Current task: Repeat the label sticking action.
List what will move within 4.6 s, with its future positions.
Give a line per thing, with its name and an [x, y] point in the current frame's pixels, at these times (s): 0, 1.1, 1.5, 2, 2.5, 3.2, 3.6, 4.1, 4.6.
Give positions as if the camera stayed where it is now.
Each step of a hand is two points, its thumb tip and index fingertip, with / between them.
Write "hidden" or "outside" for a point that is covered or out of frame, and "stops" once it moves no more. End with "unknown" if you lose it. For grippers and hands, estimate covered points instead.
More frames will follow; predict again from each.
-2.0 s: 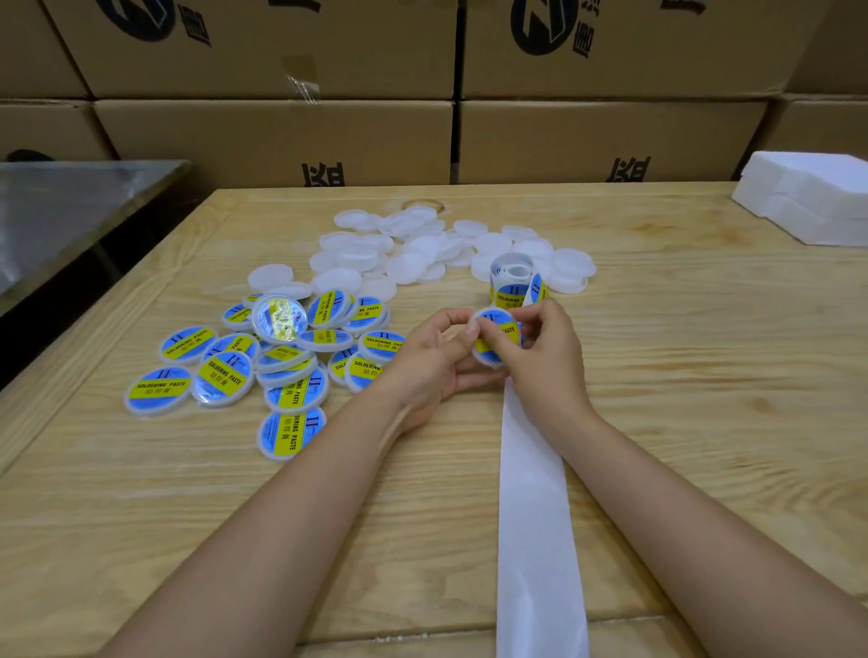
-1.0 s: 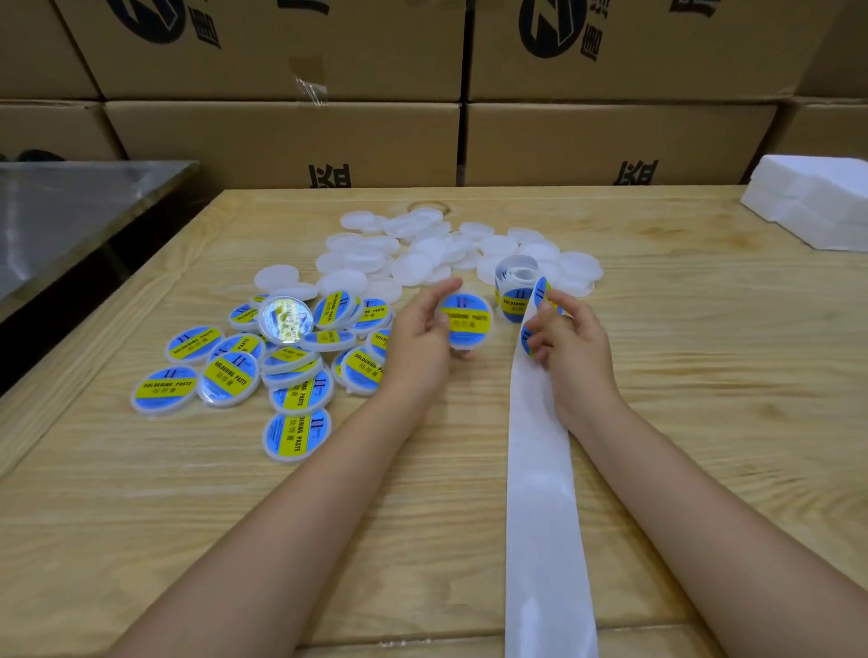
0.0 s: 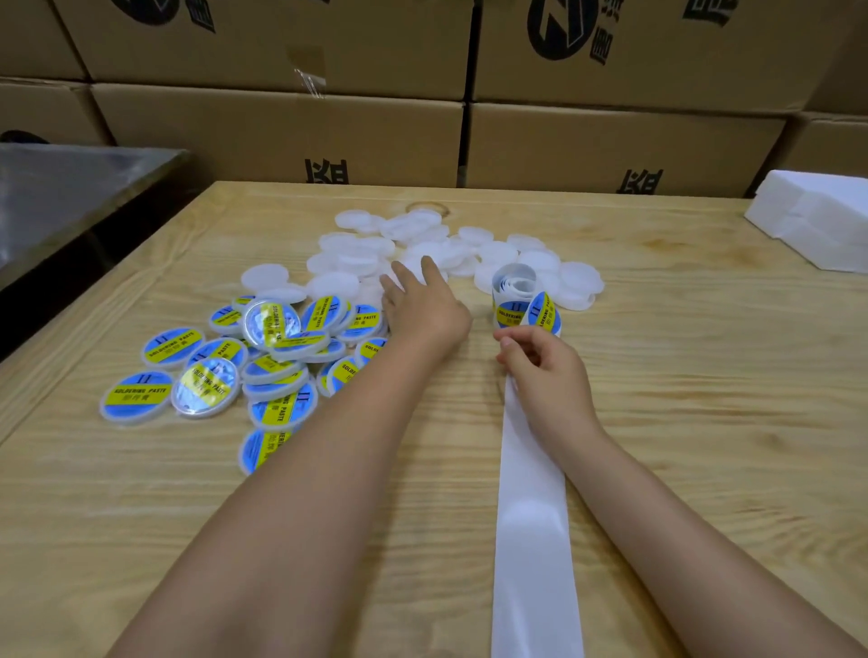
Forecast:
label roll with white backing strip: [514, 294] [525, 300] [526, 302] [522, 303] [526, 305] [542, 308] [526, 304] [526, 306] [522, 310]
white plastic disc: hidden hidden [475, 414] [420, 398] stops
white plastic disc: hidden [391, 321] [406, 329] [426, 339] [402, 332] stops
round blue and yellow label: [542, 313] [549, 316] [550, 317] [548, 318] [532, 356] [553, 412] [536, 406] [540, 408] [543, 409]
round blue and yellow label: hidden hidden hidden hidden [550, 309] [546, 372] [539, 358] [538, 370] [540, 370]
left hand: [447, 303]/[417, 256] [469, 350]/[456, 332] [472, 361]/[476, 362] [402, 344]/[422, 305] [454, 360]/[472, 338] [533, 454]/[528, 456] [527, 420]/[534, 353] [532, 417]/[532, 343] [538, 429]/[529, 346]
right hand: [504, 336]/[492, 329] [508, 335]/[497, 329] [514, 337]/[502, 330] [490, 371]/[471, 350] [549, 334]/[543, 317] [555, 321]/[536, 296] [552, 357]/[538, 348] [528, 392]/[534, 376] [545, 394]/[560, 400]

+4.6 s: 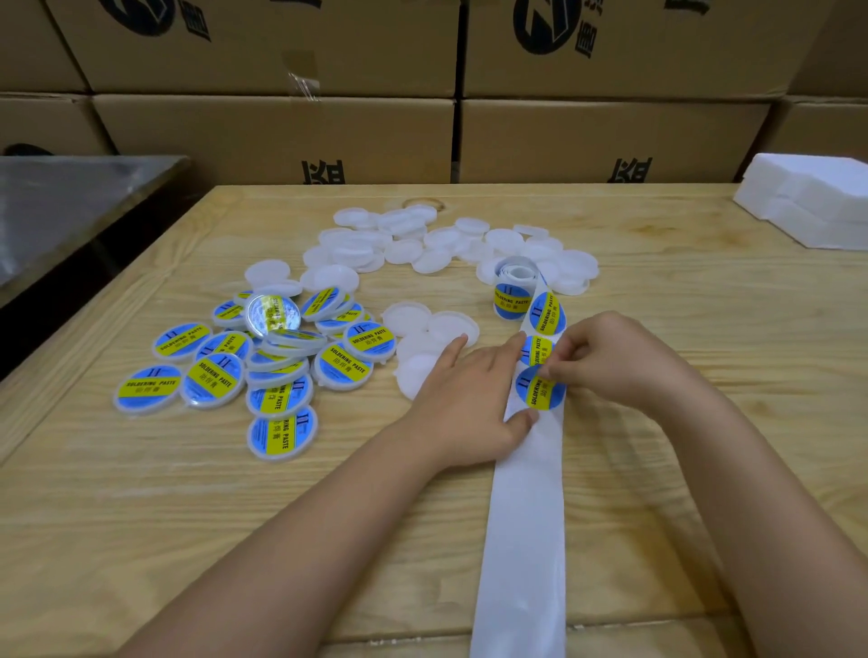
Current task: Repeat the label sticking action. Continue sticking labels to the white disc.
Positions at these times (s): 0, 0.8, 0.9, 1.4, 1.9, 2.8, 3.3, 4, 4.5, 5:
white plastic disc: [418, 377] [418, 377] [424, 373] [455, 350] [469, 343] [474, 347] [475, 350] [470, 346] [476, 338] [494, 341]
round blue and yellow label: [540, 387] [508, 303] [508, 304] [506, 298] [482, 327] [474, 344] [475, 347] [470, 345] [476, 338] [494, 340]
left hand: [536, 405]/[524, 328] [497, 386]/[525, 368] [492, 383]/[503, 353] [466, 344]/[458, 302] [441, 313]/[478, 321] [451, 311]/[488, 334] [453, 316]/[484, 338] [447, 317]/[475, 337] [449, 313]/[485, 324] [470, 312]/[506, 326]
right hand: [541, 372]/[555, 377] [522, 307]/[525, 313] [524, 309]/[525, 315] [520, 308]/[523, 307] [504, 320]/[485, 324] [490, 334]/[493, 347] [483, 338]/[492, 351] [480, 334]/[489, 340] [490, 325]/[492, 308] [482, 315]/[503, 312]

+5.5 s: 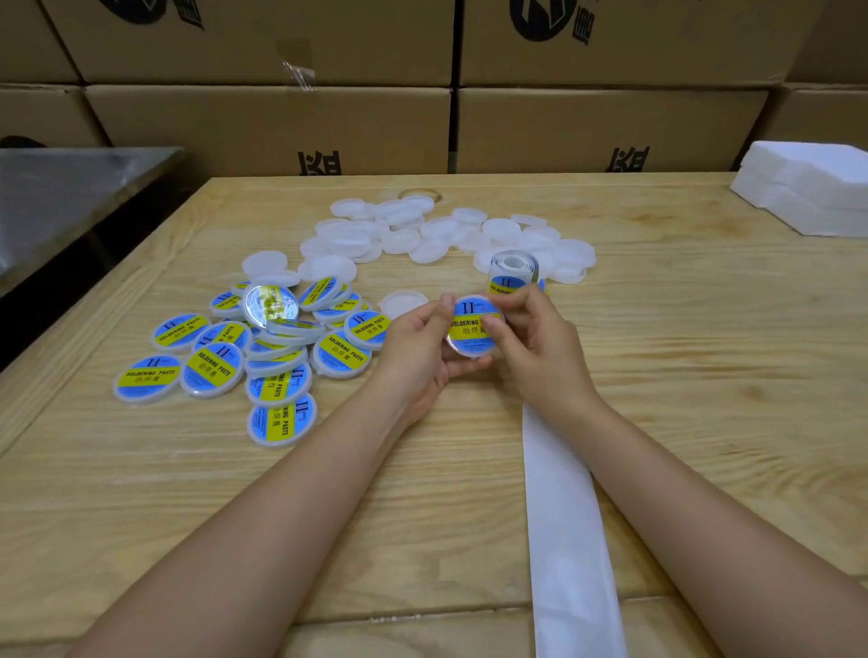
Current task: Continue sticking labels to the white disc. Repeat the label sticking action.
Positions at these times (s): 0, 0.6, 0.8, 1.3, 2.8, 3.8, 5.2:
white plastic disc: [473, 326] [409, 291] [349, 284] [349, 313] stops
round blue and yellow label: [473, 326] [410, 291] [349, 283] [349, 311] stops
round blue and yellow label: hidden [537, 312] [545, 319] [549, 318] [521, 371] [544, 293] [508, 252]
left hand: [454, 297]/[482, 305] [385, 277]/[407, 253] [327, 292]/[346, 249] [437, 292]/[460, 269] [521, 379]/[513, 309] [531, 389]/[528, 335] [441, 308]/[455, 301]
right hand: [484, 316]/[486, 308] [551, 291]/[554, 259] [568, 310]/[554, 277] [557, 287]/[538, 279] [516, 365]/[518, 346] [562, 289]/[559, 293] [490, 320]/[503, 267]

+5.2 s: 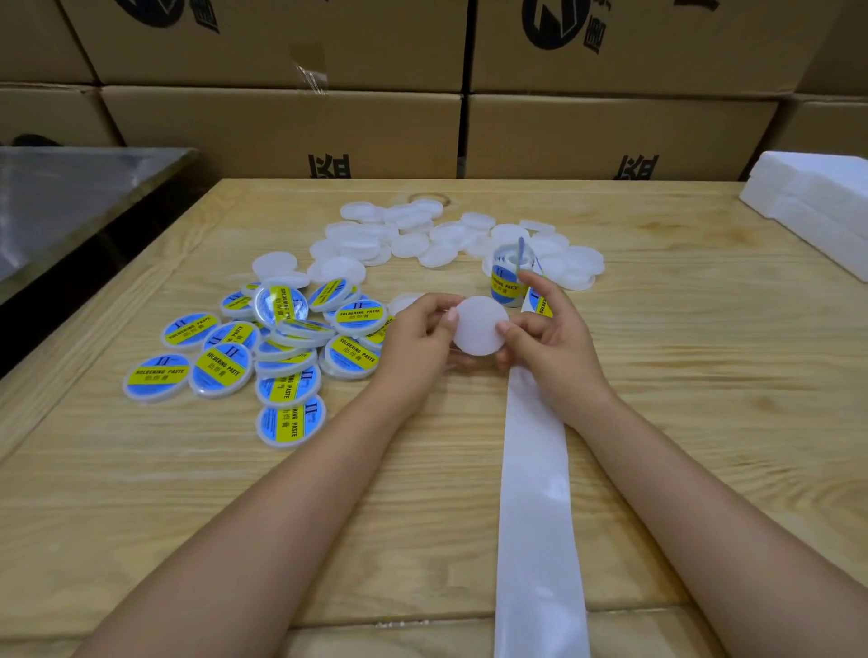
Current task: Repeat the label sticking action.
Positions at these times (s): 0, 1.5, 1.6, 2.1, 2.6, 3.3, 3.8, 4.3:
white plastic disc: [479, 326] [486, 325] [485, 325] [485, 327] [485, 319] [497, 324] [478, 320] [319, 285]
round blue and yellow label: [519, 258] [486, 322] [485, 324] [485, 327] [485, 319] [497, 322] [478, 320] [320, 282]
left hand: [451, 313]/[465, 306] [464, 323]/[472, 322] [464, 324]/[470, 322] [465, 325]/[472, 324] [467, 320]/[473, 317] [475, 330]/[477, 326] [454, 308]/[471, 301] [291, 276]/[292, 246]
right hand: [500, 326]/[514, 273] [509, 315]/[504, 325] [506, 315]/[504, 326] [501, 317]/[503, 330] [502, 313]/[510, 304] [476, 319]/[518, 317] [504, 313]/[507, 323] [555, 305]/[532, 297]

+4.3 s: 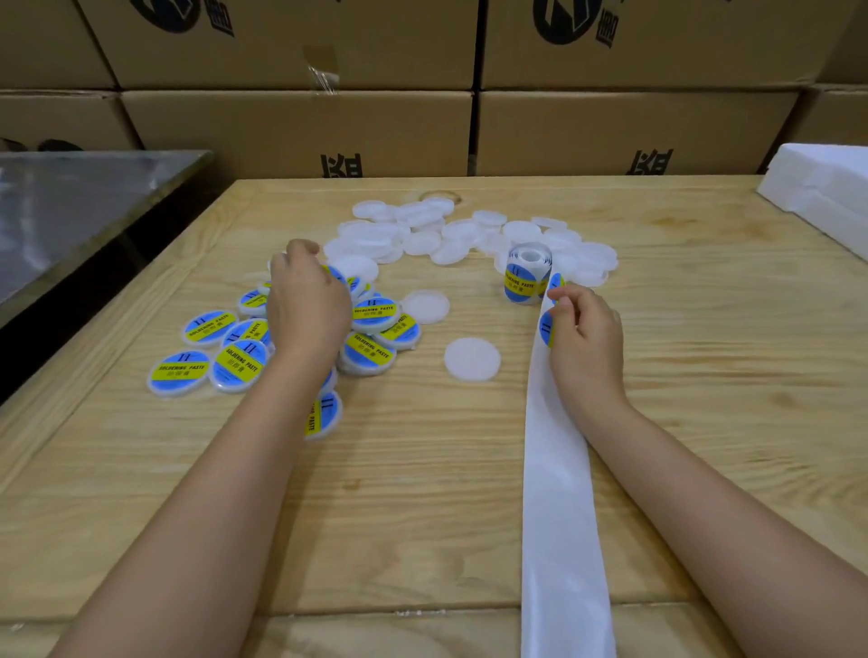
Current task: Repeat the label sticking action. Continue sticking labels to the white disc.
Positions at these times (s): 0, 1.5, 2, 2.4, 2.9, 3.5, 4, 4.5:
white plastic disc: [334, 282] [310, 303] stops
white plastic disc: [472, 358] [472, 358] [472, 358] [474, 357] [477, 355] [485, 331] [489, 324] [487, 320]
round blue and yellow label: [335, 279] [310, 302] stops
round blue and yellow label: [548, 327] [546, 344] [549, 348] [558, 336] [515, 302] [516, 287] [533, 272] [511, 305]
round blue and yellow label: [556, 284] [549, 313] [553, 311] [556, 301] hidden hidden hidden hidden
left hand: [306, 274]/[307, 244] [528, 404]/[520, 397] [528, 401]/[524, 397] [524, 401]/[522, 398] [491, 354]/[490, 315] [509, 352]/[478, 289] [464, 322]/[470, 313] [464, 317]/[478, 323]
right hand: [568, 301]/[545, 293] [550, 332]/[553, 316] [562, 333]/[569, 336] [568, 309]/[576, 333] [532, 301]/[529, 308] [497, 327]/[510, 283] [510, 324]/[534, 265] [530, 308]/[521, 307]

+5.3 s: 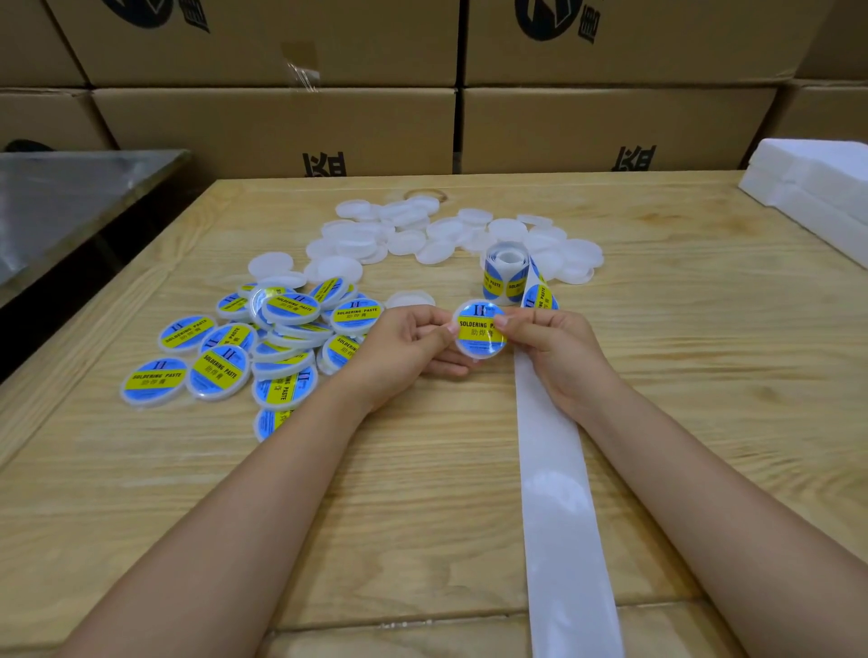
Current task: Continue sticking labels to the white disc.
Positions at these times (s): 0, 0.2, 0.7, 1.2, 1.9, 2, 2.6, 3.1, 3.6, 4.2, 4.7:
white plastic disc: [479, 330] [478, 329] [477, 325] [501, 334] [483, 323] [467, 315] [330, 290] [337, 294] stops
round blue and yellow label: [479, 328] [478, 329] [477, 324] [501, 334] [483, 323] [467, 315] [331, 290] stops
round blue and yellow label: hidden hidden hidden hidden hidden hidden hidden [541, 327] [526, 342] [511, 358] [515, 359]
left hand: [456, 324]/[466, 328] [457, 323]/[462, 330] [459, 326]/[472, 334] [486, 334]/[488, 338] [455, 314]/[476, 313] [438, 304]/[456, 298] [286, 305]/[286, 256] [543, 403]/[547, 396] [543, 419]/[548, 421] [517, 395]/[514, 311] [503, 361]/[511, 314]
right hand: [492, 324]/[490, 330] [489, 325]/[496, 331] [490, 317]/[491, 312] [501, 306]/[511, 316] [509, 308]/[504, 302] [523, 302]/[518, 291] [538, 306]/[526, 308] [550, 297]/[540, 317] [518, 303]/[500, 283] [514, 347]/[513, 328] [513, 351]/[519, 337]

